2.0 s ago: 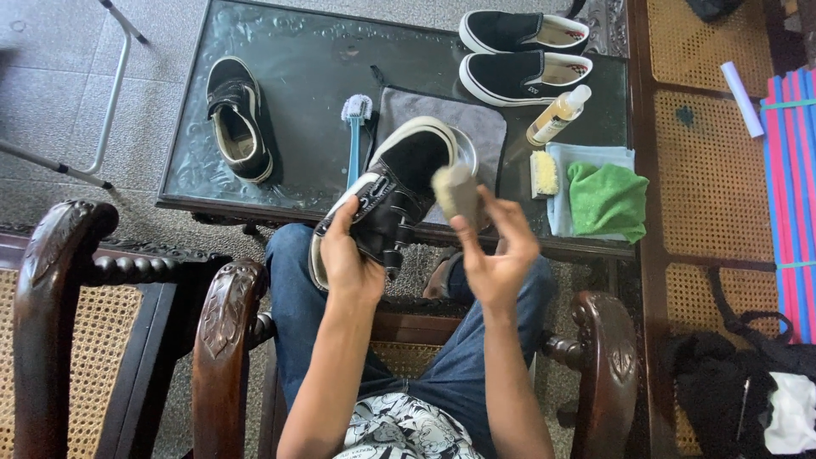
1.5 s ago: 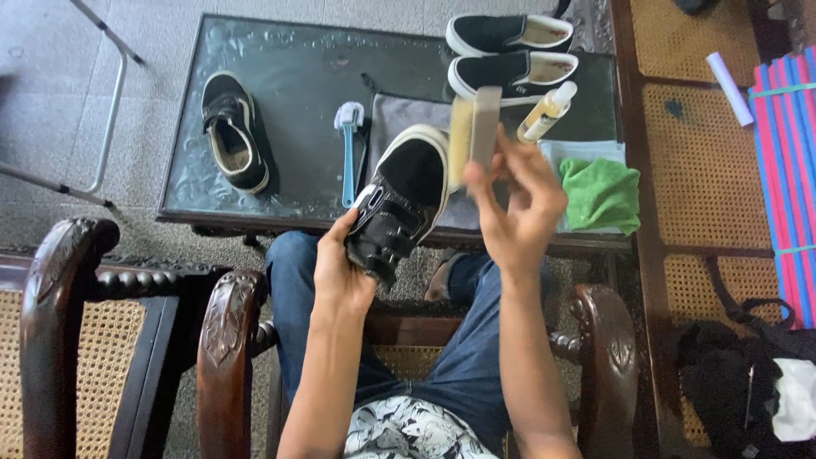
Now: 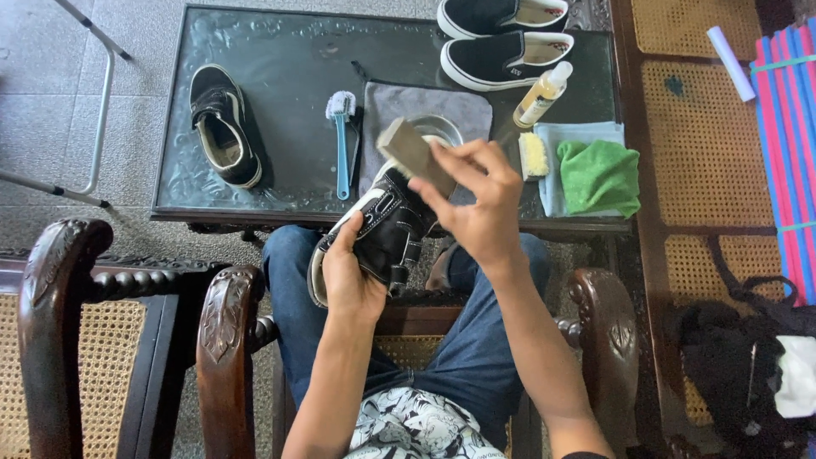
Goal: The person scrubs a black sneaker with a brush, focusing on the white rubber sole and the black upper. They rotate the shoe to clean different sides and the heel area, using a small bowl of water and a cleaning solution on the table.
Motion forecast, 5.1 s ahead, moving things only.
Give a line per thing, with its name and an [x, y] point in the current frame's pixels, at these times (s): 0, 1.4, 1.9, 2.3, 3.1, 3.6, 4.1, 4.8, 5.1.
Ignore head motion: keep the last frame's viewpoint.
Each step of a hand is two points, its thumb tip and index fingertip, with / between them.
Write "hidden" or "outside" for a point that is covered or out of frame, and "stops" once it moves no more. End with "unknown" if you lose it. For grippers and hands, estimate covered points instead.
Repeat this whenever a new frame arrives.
black sneaker with velcro straps: [381, 224] [389, 218] [394, 227] [391, 234] [389, 201] [405, 192] [386, 191] [377, 223] [374, 230]
wooden scrub brush with pale bristles: [416, 157] [430, 159] [430, 143] [424, 133] [436, 131] [498, 88] [493, 115] [449, 158] [449, 165]
left hand: [360, 213]/[372, 210] [350, 216]/[365, 208] [351, 217]/[371, 211] [363, 224]/[374, 214] [364, 185]/[376, 183] [361, 193]/[372, 189] [340, 196]/[358, 191] [349, 218]/[360, 211] [355, 228]/[357, 224]
right hand: [410, 179]/[429, 145] [424, 177]/[441, 148] [424, 162]/[441, 132] [417, 154]/[435, 113] [430, 148]/[447, 120] [493, 108]/[539, 64] [488, 137]/[488, 120] [449, 182]/[454, 161] [450, 188]/[466, 164]

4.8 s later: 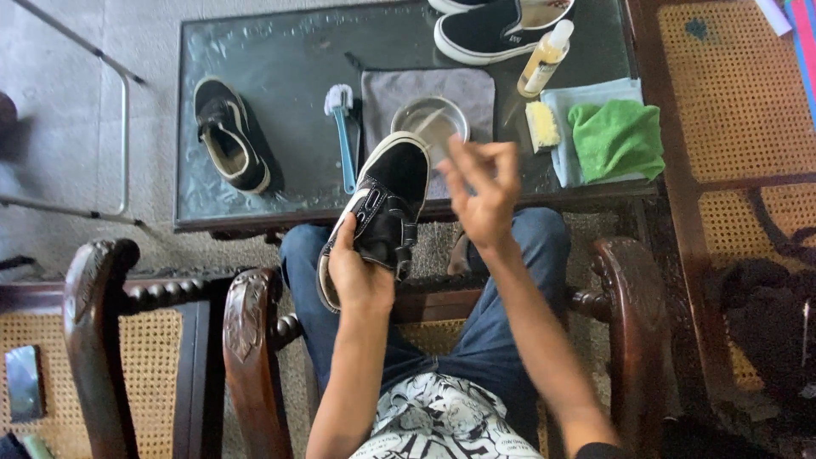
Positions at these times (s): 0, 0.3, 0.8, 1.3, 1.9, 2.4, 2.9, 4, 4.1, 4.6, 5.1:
black sneaker with velcro straps: [381, 214] [377, 222] [382, 230] [385, 233] [376, 228] [359, 223] [357, 219] [354, 229] [362, 231] [350, 254] [365, 242]
wooden scrub brush with pale bristles: [441, 140] [442, 147] [419, 188] [449, 155] [439, 172] [404, 185] [455, 154] [460, 187] [437, 208] [430, 202] [437, 203]
left hand: [352, 213]/[363, 204] [357, 222]/[360, 217] [366, 223]/[368, 223] [373, 221]/[375, 223] [367, 222]/[365, 221] [370, 208]/[359, 202] [351, 207]/[338, 207] [341, 235]/[336, 226] [350, 226]/[346, 222] [366, 277]/[344, 255] [349, 261]/[349, 250]
right hand: [444, 165]/[447, 143] [446, 171]/[459, 144] [429, 212]/[434, 194] [444, 180]/[436, 164] [431, 189]/[447, 157] [410, 207]/[417, 166] [468, 161]/[471, 127] [454, 194]/[470, 171] [423, 236]/[447, 199] [414, 214]/[440, 191] [403, 240]/[442, 197]

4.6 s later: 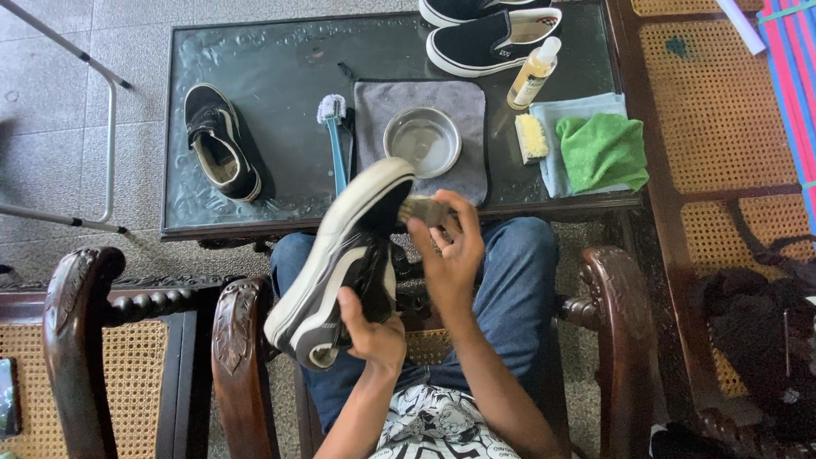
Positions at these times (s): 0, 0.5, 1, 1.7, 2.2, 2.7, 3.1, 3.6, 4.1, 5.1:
black sneaker with velcro straps: [344, 261] [360, 249] [354, 250] [351, 255] [363, 254] [351, 265] [353, 267] [367, 270] [372, 263] [366, 272]
wooden scrub brush with pale bristles: [425, 210] [432, 211] [460, 196] [457, 178] [424, 254] [466, 211] [458, 218] [452, 253] [478, 258] [443, 223]
left hand: [361, 285]/[338, 263] [343, 269]/[343, 258] [319, 248]/[325, 262] [331, 251]/[332, 252] [348, 252]/[348, 257] [358, 267]/[355, 245] [373, 267]/[375, 251] [402, 284]/[402, 249] [402, 272]/[402, 250] [375, 269]/[370, 260]
right hand: [409, 222]/[434, 199] [398, 248]/[437, 205] [430, 231]/[475, 198] [423, 217]/[476, 157] [409, 296]/[413, 237] [444, 258]/[494, 178] [440, 252]/[473, 196] [443, 302]/[445, 225] [446, 309]/[533, 247] [409, 266]/[486, 237]

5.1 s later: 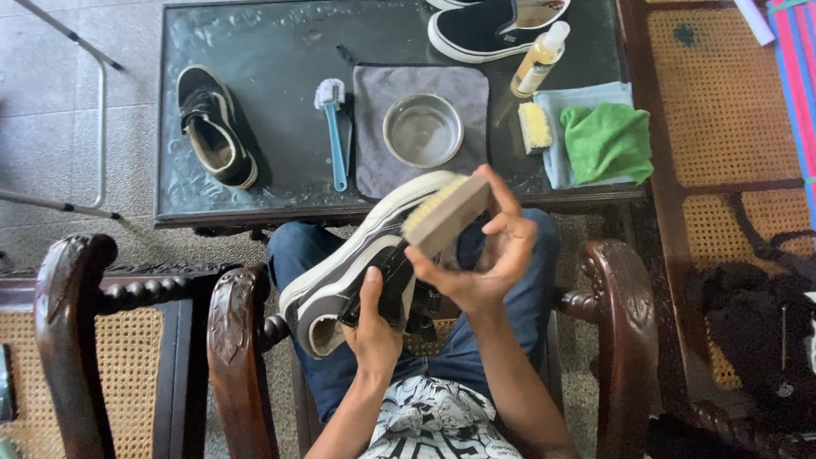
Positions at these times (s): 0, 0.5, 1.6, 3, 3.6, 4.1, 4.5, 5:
black sneaker with velcro straps: [363, 264] [368, 252] [376, 246] [358, 250] [370, 256] [367, 263] [378, 281] [375, 264]
wooden scrub brush with pale bristles: [445, 214] [430, 228] [449, 213] [485, 217] [443, 224] [461, 177] [402, 161] [394, 206]
left hand: [373, 261]/[368, 251] [355, 257]/[355, 256] [358, 243]/[358, 245] [347, 262]/[342, 247] [347, 255]/[354, 249] [352, 261]/[355, 252] [354, 263]/[369, 261] [355, 241]/[364, 241]
right hand: [408, 259]/[489, 230] [395, 275]/[468, 241] [429, 254]/[471, 217] [446, 257]/[536, 231] [403, 277]/[492, 227] [426, 221]/[507, 150] [393, 216]/[404, 118] [397, 246]/[372, 188]

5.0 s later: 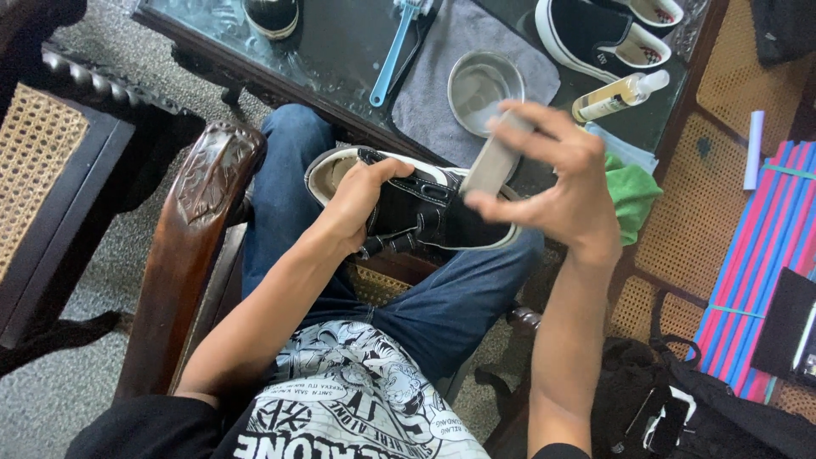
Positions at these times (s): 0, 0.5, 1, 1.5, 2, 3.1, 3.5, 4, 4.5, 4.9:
black sneaker with velcro straps: [414, 203] [420, 174] [416, 165] [422, 164] [419, 167] [412, 167] [407, 169] [421, 141] [429, 149] [420, 137]
wooden scrub brush with pale bristles: [495, 158] [521, 126] [519, 120] [512, 141] [488, 165] [496, 154] [485, 188] [521, 167] [596, 131] [451, 227]
left hand: [408, 169]/[416, 174] [417, 144]/[422, 152] [413, 133]/[401, 139] [418, 133]/[404, 140] [415, 133]/[406, 131] [412, 137]/[392, 137] [403, 134]/[405, 136] [380, 126]/[390, 132] [395, 140]/[410, 142] [386, 139]/[397, 137]
right hand: [468, 199]/[487, 126] [484, 165]/[515, 94] [481, 158]/[518, 84] [478, 185]/[507, 104] [467, 214]/[477, 132] [474, 194]/[482, 120] [470, 232]/[468, 138] [473, 200]/[554, 132] [517, 159]/[643, 125] [414, 250]/[451, 213]

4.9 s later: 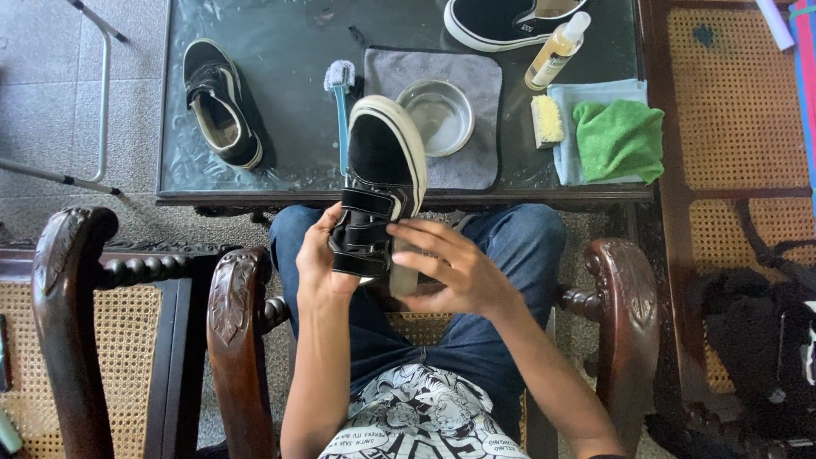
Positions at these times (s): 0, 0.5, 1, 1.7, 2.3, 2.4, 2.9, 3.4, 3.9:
black sneaker with velcro straps: [377, 191] [391, 204] [374, 226] [369, 236] [357, 232] [357, 232] [354, 229] [361, 227] [360, 234]
wooden scrub brush with pale bristles: [405, 266] [456, 199] [456, 183] [482, 179] [450, 180] [454, 187] [452, 173] [458, 179] [451, 181]
left hand: [349, 208]/[359, 201] [351, 210]/[370, 205] [362, 227]/[362, 220] [388, 220]/[383, 205] [405, 264]/[379, 238] [402, 260]/[376, 236] [369, 270]/[379, 251] [385, 266]/[393, 241] [381, 235]/[363, 219]
right hand: [392, 296]/[387, 260] [430, 282]/[490, 191] [429, 223]/[485, 147] [451, 190]/[509, 175] [448, 181]/[480, 194] [455, 199]/[494, 208] [443, 177]/[482, 193] [440, 186]/[481, 199] [428, 194]/[477, 200]

